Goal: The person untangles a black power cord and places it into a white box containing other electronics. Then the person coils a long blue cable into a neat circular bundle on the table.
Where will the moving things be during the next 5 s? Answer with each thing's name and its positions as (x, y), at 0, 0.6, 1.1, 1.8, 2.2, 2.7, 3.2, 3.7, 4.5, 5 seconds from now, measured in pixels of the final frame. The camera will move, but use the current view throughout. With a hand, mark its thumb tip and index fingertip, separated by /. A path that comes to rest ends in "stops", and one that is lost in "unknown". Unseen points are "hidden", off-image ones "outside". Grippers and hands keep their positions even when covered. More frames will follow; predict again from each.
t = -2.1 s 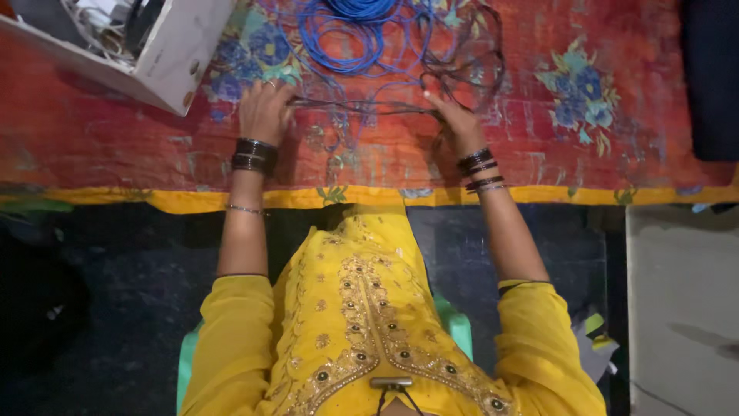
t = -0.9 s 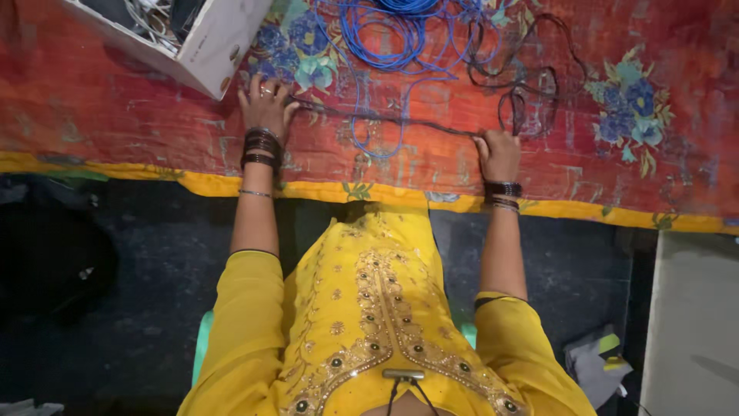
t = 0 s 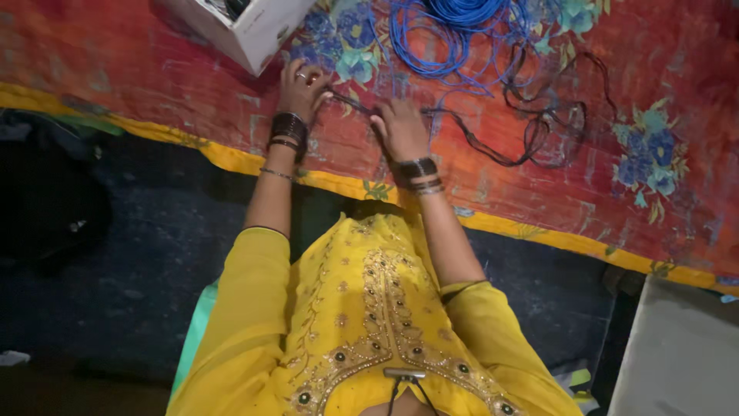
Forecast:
black power cord with white plug and red socket: (456, 119) (462, 149) (480, 167) (491, 153) (491, 150) (491, 135) (508, 140) (504, 135) (493, 142) (506, 157)
left hand: (330, 96)/(328, 83) (333, 94)/(330, 77) (427, 139)/(438, 118) (404, 130)/(405, 126) (402, 133)/(401, 130) (393, 144)/(394, 139) (447, 137)/(458, 109) (502, 144)/(499, 141) (480, 152)/(478, 144) (493, 165)/(490, 159)
right hand: (374, 119)/(379, 108) (430, 137)/(442, 140) (428, 142)/(436, 133) (491, 152)/(504, 152) (502, 152)/(492, 153) (541, 121)/(536, 122) (611, 116)/(596, 95) (585, 100)/(562, 74) (585, 111)/(549, 86) (608, 122)/(610, 103)

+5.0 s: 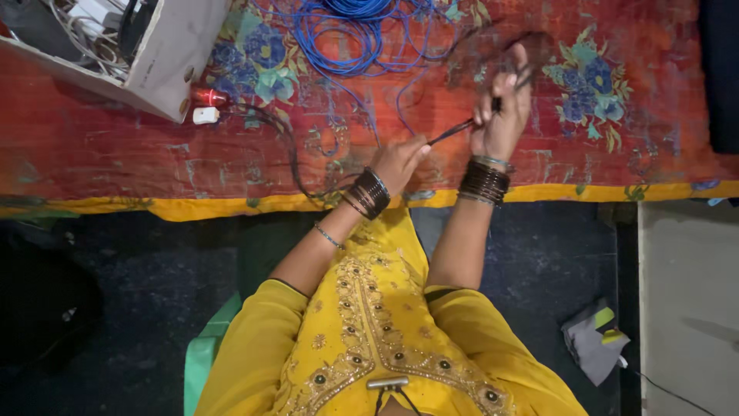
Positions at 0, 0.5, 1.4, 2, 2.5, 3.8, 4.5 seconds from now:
black power cord with white plug and red socket: (436, 139) (414, 145) (397, 152) (400, 158) (402, 165) (414, 120) (388, 123)
left hand: (427, 150)/(425, 144) (408, 87)/(432, 74) (351, 61)/(380, 78) (411, 118)/(391, 140) (418, 154)/(395, 170) (344, 68)/(336, 69) (251, 78)/(272, 100)
right hand: (518, 78)/(516, 58) (436, 103)/(440, 88) (513, 117)/(526, 137) (471, 130)/(481, 133) (435, 101)/(441, 58) (483, 133)/(489, 150) (481, 99)/(493, 112)

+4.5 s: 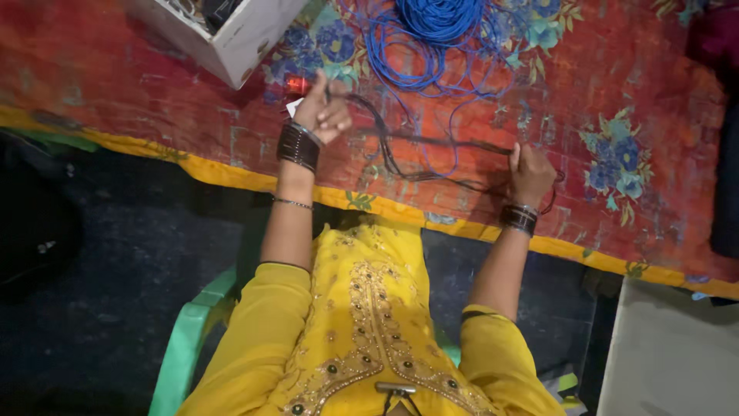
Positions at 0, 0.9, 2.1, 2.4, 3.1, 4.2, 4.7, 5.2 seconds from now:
black power cord with white plug and red socket: (427, 142) (428, 137) (438, 133) (440, 131) (448, 134) (432, 134) (427, 142) (415, 149)
left hand: (316, 65)/(331, 90) (271, 88)/(310, 110) (317, 121)/(298, 80) (317, 118)/(280, 73) (309, 99)/(313, 93) (326, 82)/(328, 81) (326, 72)/(328, 77) (303, 57)/(308, 64)
right hand: (515, 144)/(522, 159) (462, 116)/(474, 99) (341, 108)/(342, 99) (329, 113)/(330, 101) (343, 115)/(347, 113) (356, 131)/(366, 124) (361, 135)/(371, 139) (376, 140)/(379, 151)

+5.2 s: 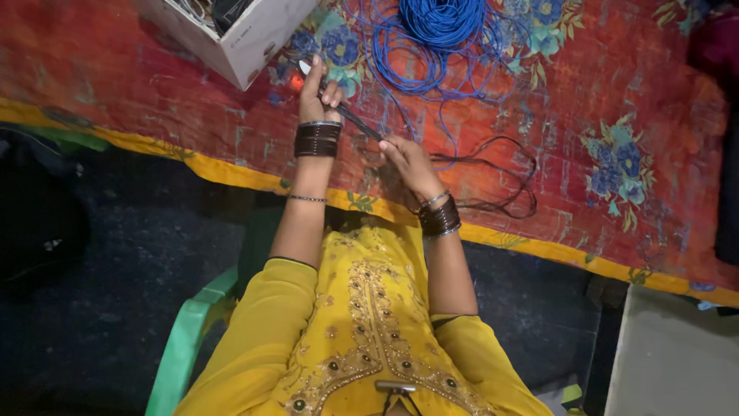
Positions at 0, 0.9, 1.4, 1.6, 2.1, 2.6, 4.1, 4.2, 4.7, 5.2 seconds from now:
black power cord with white plug and red socket: (421, 155) (416, 161) (407, 145) (403, 139) (416, 116) (424, 120) (506, 96) (511, 87) (493, 82) (491, 84)
left hand: (312, 62)/(318, 68) (323, 74)/(339, 96) (308, 51)/(325, 71) (314, 44)/(329, 63) (365, 79)/(390, 83) (369, 41)/(382, 72) (494, 88)/(476, 87) (500, 65)/(487, 71) (488, 9)/(471, 42) (506, 18)/(483, 52)
right hand: (383, 145)/(385, 156) (388, 153)/(396, 154) (422, 164)/(434, 164) (417, 161)/(432, 165) (426, 129)/(430, 131) (446, 150)/(455, 153) (520, 119)/(514, 126) (517, 121)/(512, 126) (468, 125)/(468, 131) (428, 137)/(444, 120)

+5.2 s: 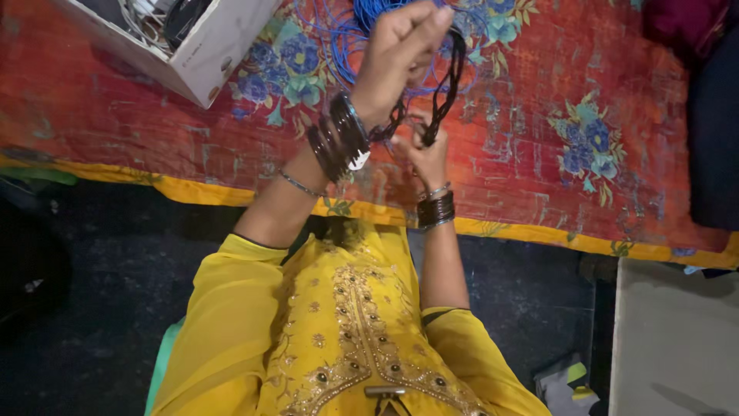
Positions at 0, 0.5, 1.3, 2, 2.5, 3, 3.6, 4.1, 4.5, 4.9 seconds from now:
black power cord with white plug and red socket: (445, 81) (432, 93) (380, 106) (363, 125) (339, 119) (325, 149) (339, 150) stops
left hand: (439, 17)/(425, 52) (443, 11)/(451, 21) outside/(351, 16) (344, 47)/(330, 31) (355, 132)/(357, 133) (307, 94)/(310, 109) (280, 90)/(303, 104) (280, 86)/(301, 100) (254, 108)/(292, 124) (244, 122)/(287, 132)
right hand: (395, 138)/(409, 120) (380, 131)/(381, 130) (384, 183)/(385, 178) (376, 179)/(372, 177) (346, 163)/(342, 158) (347, 186)/(353, 177) (380, 181)/(382, 173) (389, 166)/(388, 154) (387, 172)/(388, 146) (372, 168)/(384, 146)

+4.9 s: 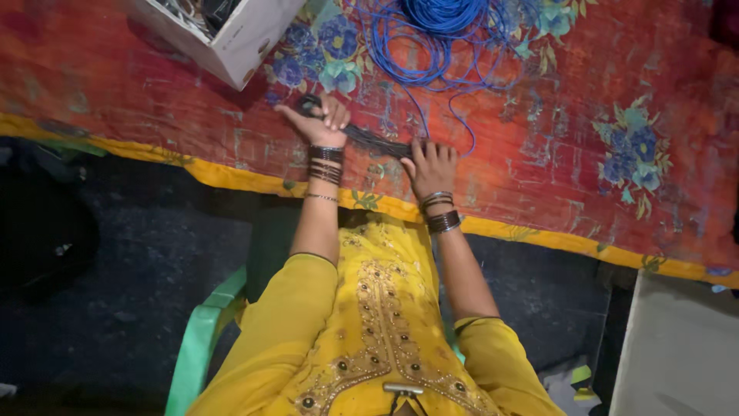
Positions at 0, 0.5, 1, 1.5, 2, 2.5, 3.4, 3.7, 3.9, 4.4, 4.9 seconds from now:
black power cord with white plug and red socket: (372, 139) (374, 139) (371, 136) (377, 136) (387, 130) (357, 132) (370, 141) (364, 140) (368, 140) (372, 145) (373, 153)
left hand: (276, 101)/(319, 115) (286, 95)/(318, 115) (287, 95)/(324, 114) (295, 98)/(339, 105) (377, 126)/(385, 128) (332, 110)/(334, 103) (361, 135)/(367, 111) (355, 167)/(359, 109) (361, 166)/(357, 110) (358, 141)/(356, 127) (359, 169)/(360, 141)
right hand: (401, 159)/(416, 138) (380, 155)/(395, 121) (356, 152)/(364, 124) (362, 147)/(367, 132) (373, 144)/(376, 128) (379, 159)/(386, 131) (369, 164)/(379, 110) (368, 166)/(376, 114) (368, 166)/(375, 114) (368, 166)/(370, 123) (370, 167)/(375, 136)

